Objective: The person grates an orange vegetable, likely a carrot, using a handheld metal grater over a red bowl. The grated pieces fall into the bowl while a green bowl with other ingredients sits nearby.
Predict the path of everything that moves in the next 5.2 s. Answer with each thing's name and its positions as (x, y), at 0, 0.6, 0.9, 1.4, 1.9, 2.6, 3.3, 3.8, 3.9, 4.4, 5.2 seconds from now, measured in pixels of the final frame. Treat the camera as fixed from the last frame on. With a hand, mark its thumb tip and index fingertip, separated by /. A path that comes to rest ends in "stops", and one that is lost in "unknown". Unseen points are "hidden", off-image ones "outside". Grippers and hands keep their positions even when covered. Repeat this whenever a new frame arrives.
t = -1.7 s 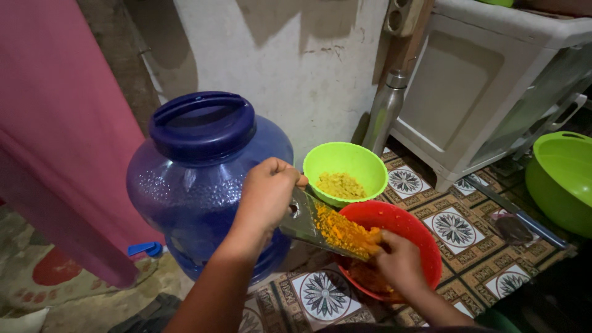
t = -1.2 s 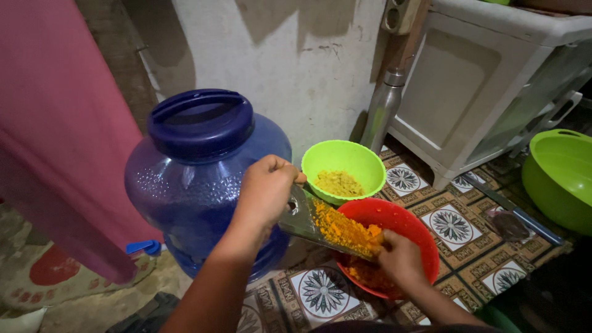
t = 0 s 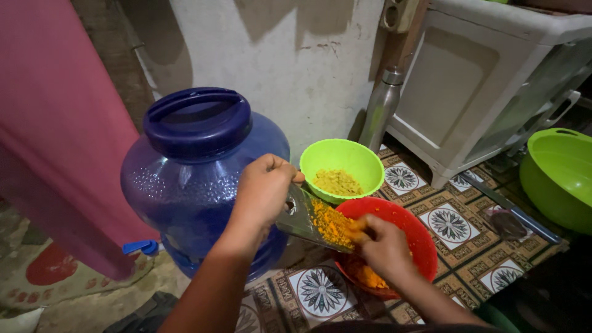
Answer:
orange root vegetable piece: (356, 228) (351, 228) (373, 233) (374, 234) (372, 233) (370, 231) (347, 222) (350, 225) (370, 232) (370, 231) (352, 227)
right hand: (354, 235)/(352, 234) (353, 238)/(348, 233) (370, 241)/(371, 236) (371, 245)/(371, 243) (376, 241)/(371, 229) (374, 241)/(375, 226) (344, 228)/(343, 226) (348, 231)/(348, 230) (368, 236)/(366, 227) (373, 243)/(370, 236) (354, 239)/(351, 233)

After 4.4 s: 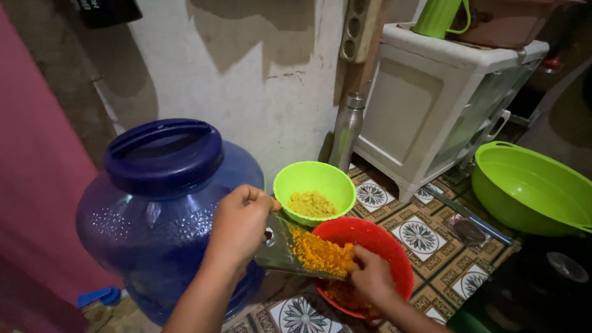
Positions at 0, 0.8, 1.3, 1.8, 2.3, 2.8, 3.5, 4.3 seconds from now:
orange root vegetable piece: (349, 253) (331, 250) (331, 251) (352, 255) (332, 250) (330, 250) (352, 253) (354, 257)
left hand: (269, 199)/(275, 204) (267, 200)/(272, 204) (269, 201)/(274, 205) (272, 202)/(274, 206) (272, 200)/(275, 206) (270, 202)/(274, 207) (270, 200)/(274, 205) (260, 203)/(267, 193)
right hand: (352, 265)/(349, 257) (334, 262)/(330, 256) (331, 259)/(330, 257) (349, 264)/(342, 257) (333, 258)/(333, 252) (336, 259)/(336, 254) (360, 271)/(351, 251) (353, 293)/(357, 271)

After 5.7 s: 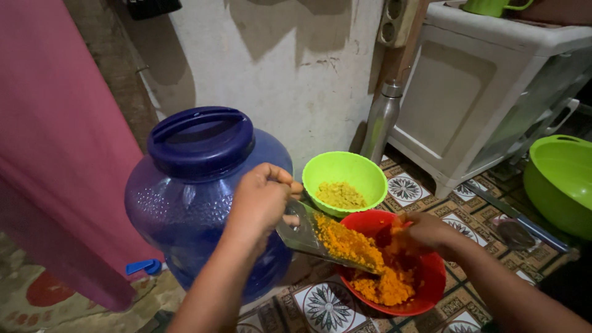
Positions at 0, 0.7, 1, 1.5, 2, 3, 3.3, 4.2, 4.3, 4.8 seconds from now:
orange root vegetable piece: (399, 228) (392, 231) (389, 232) (383, 233) (371, 246) (370, 242) (344, 231) stops
left hand: (287, 188)/(291, 181) (300, 188)/(295, 188) (302, 191)/(294, 186) (299, 190)/(292, 194) (298, 192)/(290, 201) stops
right hand: (400, 241)/(398, 230) (391, 256)/(395, 246) (392, 273)/(396, 266) (378, 233)/(377, 234) (373, 248)/(369, 237) (373, 243)/(367, 231) (350, 237)/(347, 229) (347, 237)/(344, 229) stops

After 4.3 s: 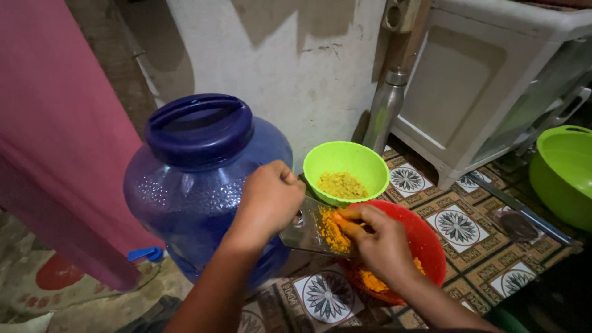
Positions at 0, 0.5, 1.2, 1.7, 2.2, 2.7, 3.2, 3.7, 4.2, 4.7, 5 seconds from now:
orange root vegetable piece: (340, 220) (342, 221) (376, 236) (374, 234) (369, 231) (368, 231) (362, 228) (376, 236) (376, 239) (376, 238) (346, 224)
right hand: (348, 228)/(343, 218) (348, 229)/(342, 220) (374, 237)/(374, 234) (376, 237)/(374, 229) (374, 237)/(371, 232) (373, 235)/(367, 227) (365, 234)/(361, 229) (377, 239)/(375, 231) (375, 243)/(375, 241) (377, 239)/(376, 238) (352, 231)/(347, 224)

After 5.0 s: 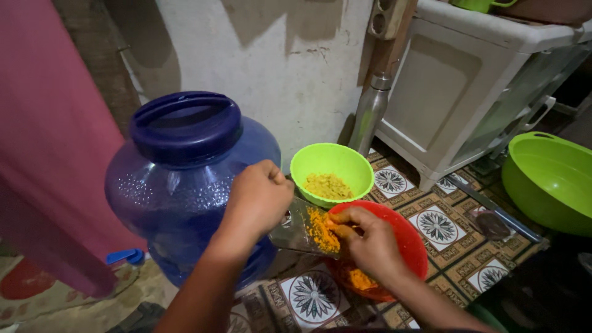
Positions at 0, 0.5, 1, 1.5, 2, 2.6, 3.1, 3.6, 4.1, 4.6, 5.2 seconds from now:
orange root vegetable piece: (334, 223) (333, 224) (326, 224) (338, 227) (319, 225) (370, 243) (318, 209) (330, 216) (324, 215) (332, 223) (342, 228)
left hand: (287, 182)/(282, 191) (288, 183)/(283, 192) (288, 183)/(284, 190) (288, 183)/(283, 190) (290, 185)/(284, 192) (294, 169)/(290, 175) (281, 187)/(290, 178) (286, 191)/(290, 178) (284, 190)/(293, 181) (284, 191)/(295, 183) (284, 192)/(295, 186)
right hand: (339, 230)/(334, 223) (344, 232)/(337, 225) (337, 233)/(331, 225) (349, 236)/(345, 228) (333, 239)/(329, 224) (372, 248)/(372, 238) (331, 221)/(327, 210) (339, 226)/(338, 216) (338, 226)/(331, 216) (342, 233)/(339, 225) (355, 238)/(347, 227)

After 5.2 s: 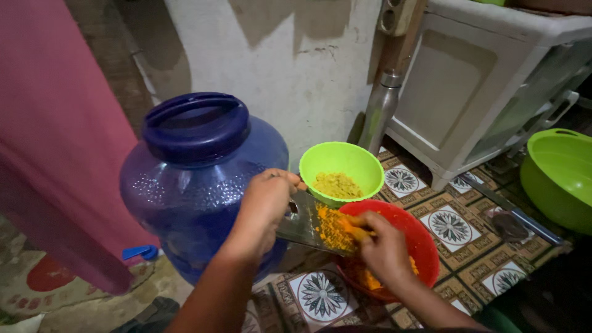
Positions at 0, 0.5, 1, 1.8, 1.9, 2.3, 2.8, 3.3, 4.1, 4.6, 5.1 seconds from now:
orange root vegetable piece: (349, 226) (346, 223) (346, 222) (361, 230) (336, 222) (371, 236) (348, 228) (368, 237) (371, 237) (363, 234) (362, 232)
right hand: (362, 236)/(354, 226) (355, 230)/(352, 222) (355, 232)/(349, 225) (359, 231)/(362, 229) (344, 233)/(341, 226) (378, 244)/(375, 233) (350, 236)/(347, 227) (369, 244)/(365, 232) (372, 243)/(368, 233) (367, 240)/(364, 231) (365, 240)/(362, 233)

